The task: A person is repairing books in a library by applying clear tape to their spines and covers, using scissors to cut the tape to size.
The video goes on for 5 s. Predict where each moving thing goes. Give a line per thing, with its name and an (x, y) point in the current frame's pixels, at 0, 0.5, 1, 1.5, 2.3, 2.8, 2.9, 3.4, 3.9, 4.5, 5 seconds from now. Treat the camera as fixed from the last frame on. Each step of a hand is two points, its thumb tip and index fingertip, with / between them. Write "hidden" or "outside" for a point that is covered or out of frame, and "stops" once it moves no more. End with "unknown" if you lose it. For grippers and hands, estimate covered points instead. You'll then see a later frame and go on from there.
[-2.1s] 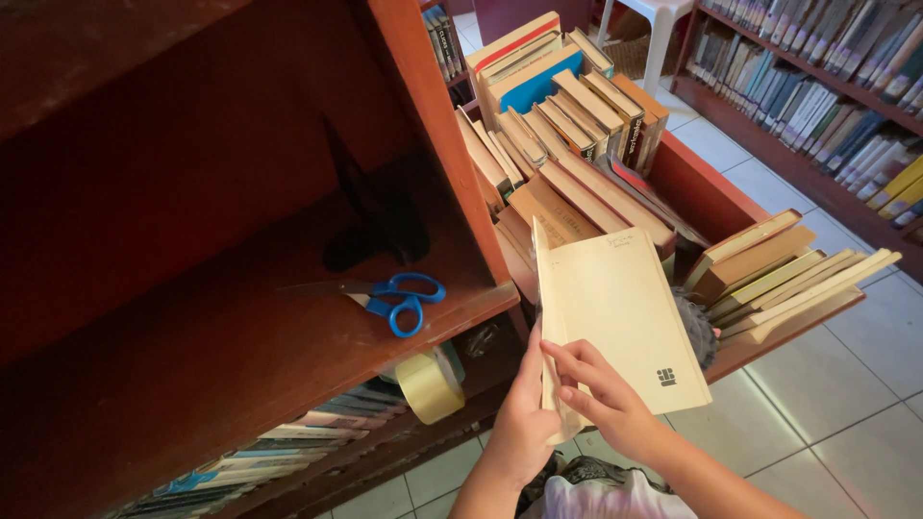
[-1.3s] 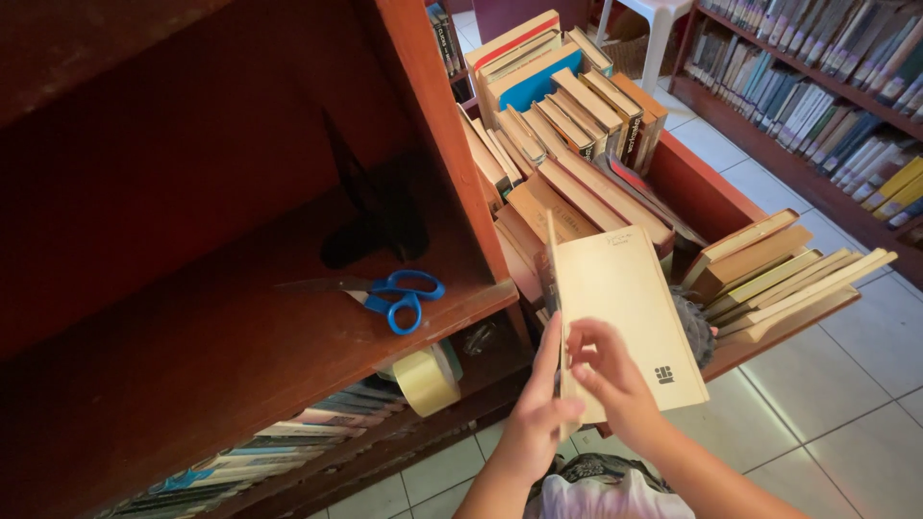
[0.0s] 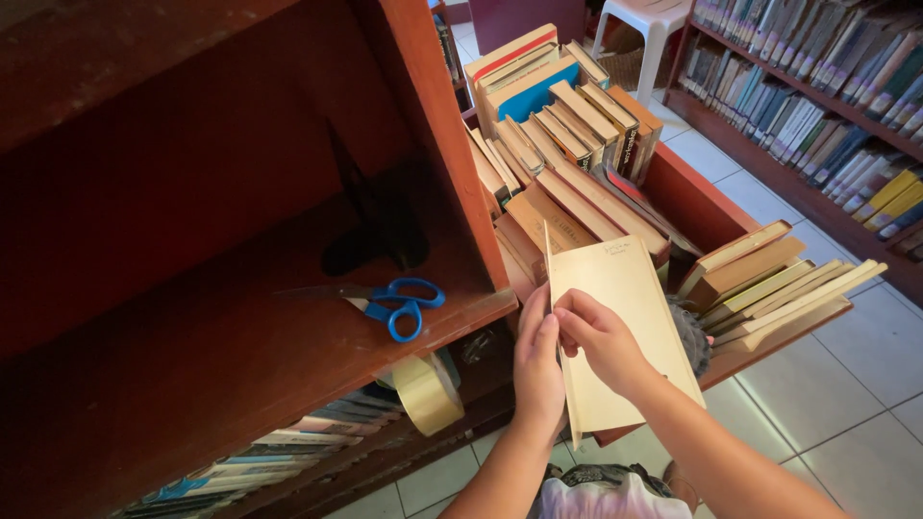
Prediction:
left hand: (551, 319)/(554, 284) (559, 339)/(548, 285) (550, 336)/(551, 271) (568, 321)/(568, 280) (597, 315)/(562, 273) (570, 343)/(546, 269) (573, 344)/(543, 266) (581, 347)/(549, 257) (581, 346)/(556, 254) (568, 299)/(550, 228) (556, 296)/(535, 239)
right hand: (556, 312)/(560, 331) (555, 330)/(553, 326) (563, 347)/(546, 320) (569, 281)/(570, 271) (564, 269)/(566, 270) (549, 258)/(553, 266) (554, 252)/(554, 264) (546, 222)/(548, 228) (551, 232)/(531, 209) (547, 224)/(542, 229) (539, 236)/(527, 235)

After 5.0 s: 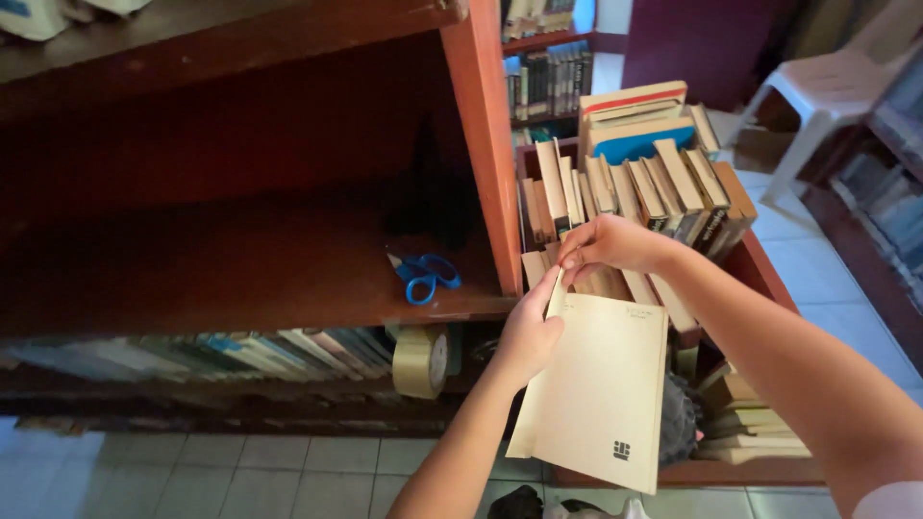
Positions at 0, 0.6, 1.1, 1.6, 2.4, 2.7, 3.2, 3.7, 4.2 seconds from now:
teal paperback book: (596, 382) (609, 388) (604, 386) (603, 388) (601, 386) (604, 387) (593, 404) (642, 361) (587, 409)
dark gray cleaning cloth: (678, 421) (678, 421) (678, 421) (678, 421) (678, 421) (678, 421) (629, 405) (563, 382) (572, 296)
left hand: (554, 322)/(558, 267) (581, 287)/(572, 296) (567, 326)/(548, 343) (596, 420)/(592, 382) (556, 399)/(538, 368) (559, 407)/(545, 394) (559, 441)/(566, 406) (621, 370)/(610, 367) (552, 447)/(580, 375)
right hand: (563, 266)/(553, 261) (575, 276)/(570, 268) (576, 270)/(570, 264) (699, 300)/(673, 294) (658, 336)/(667, 333) (654, 381)/(652, 372) (658, 402)/(649, 400) (595, 414)/(619, 347) (592, 280)/(605, 255)

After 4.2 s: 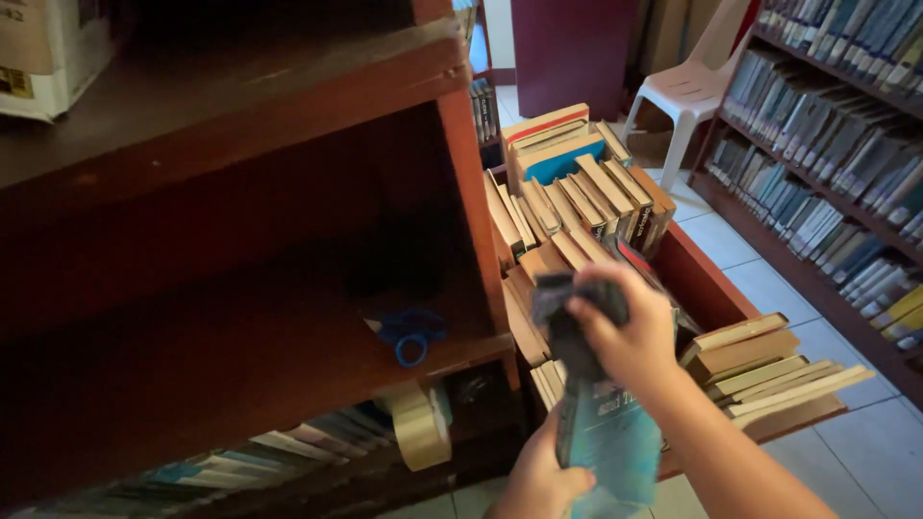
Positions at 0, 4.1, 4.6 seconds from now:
dark gray cleaning cloth: (577, 320) hidden (838, 490)

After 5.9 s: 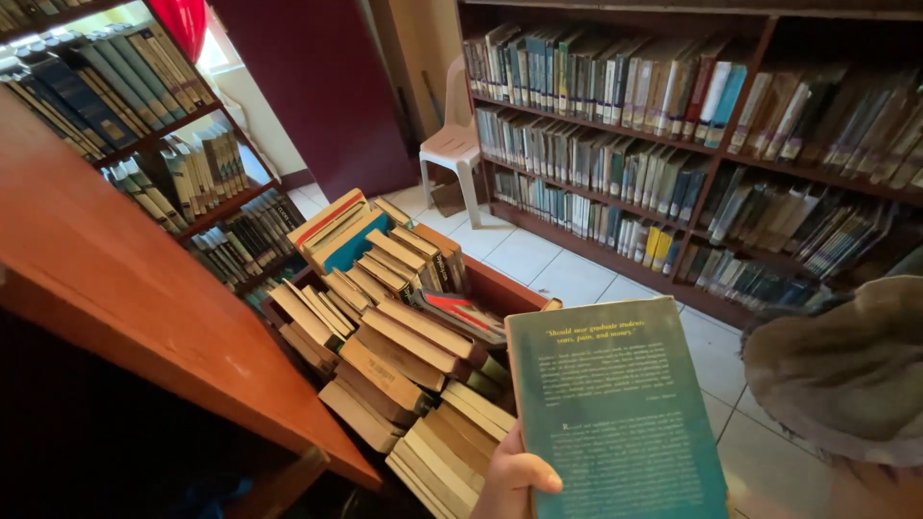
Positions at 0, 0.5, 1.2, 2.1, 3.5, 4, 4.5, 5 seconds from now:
teal paperback book: (613, 418) (617, 442) (611, 459) (530, 381) (469, 426) (375, 459) (500, 449) outside
dark gray cleaning cloth: (839, 368) (702, 390) (693, 367) (643, 452) (555, 469) (469, 443) stops
left hand: (559, 476)/(572, 395) (578, 499)/(590, 419) (560, 464)/(552, 414) (491, 371)/(484, 342) (455, 466)/(486, 435) outside/(349, 465) (439, 461)/(454, 425) outside
right hand: (910, 220)/(905, 240) (685, 379)/(696, 324) (674, 363)/(684, 325) (613, 438)/(618, 361) outside (474, 445)/(454, 405) (565, 478)/(564, 415) outside

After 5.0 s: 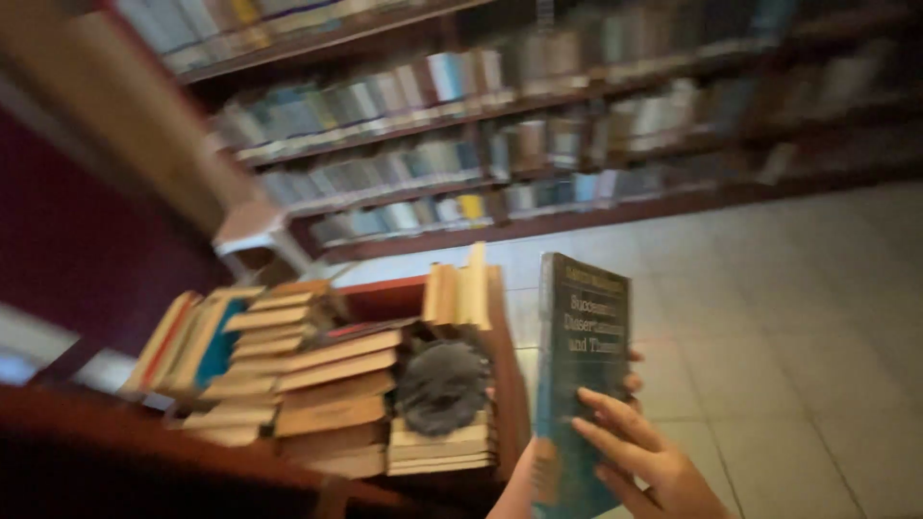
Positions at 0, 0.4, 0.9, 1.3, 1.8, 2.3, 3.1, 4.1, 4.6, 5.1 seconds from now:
teal paperback book: (584, 382) (776, 453) outside outside outside outside outside outside outside outside
left hand: (577, 353)/(596, 365) (756, 407)/(794, 424) outside outside outside outside outside outside outside (739, 496)/(729, 502)
right hand: (600, 468)/(577, 424) outside outside outside outside outside unknown

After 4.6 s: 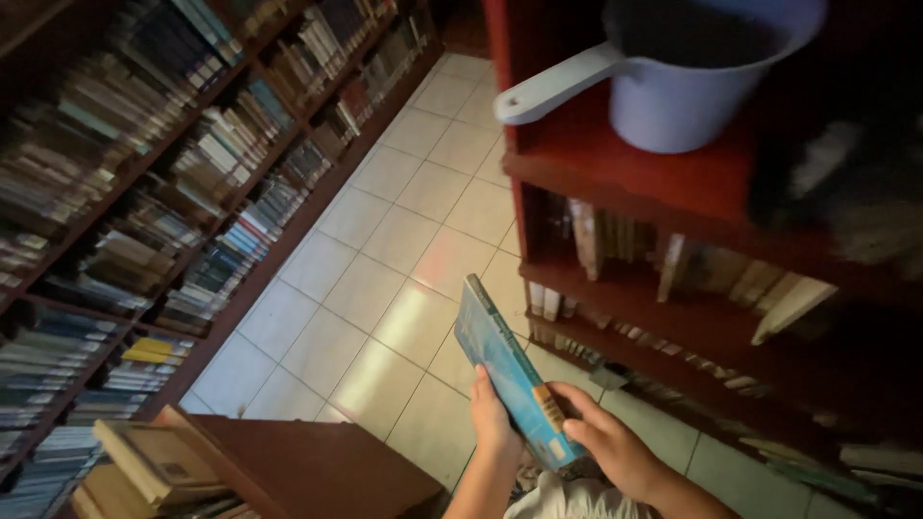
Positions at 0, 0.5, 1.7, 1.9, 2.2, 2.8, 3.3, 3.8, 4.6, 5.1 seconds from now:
teal paperback book: (512, 372) (441, 382) outside outside outside outside outside outside outside outside
left hand: (477, 370)/(490, 368) (401, 387)/(416, 387) outside outside outside outside outside outside outside outside
right hand: (565, 406)/(543, 384) (491, 421)/(472, 392) outside/(180, 517) outside outside outside outside outside (265, 479)/(261, 482) outside

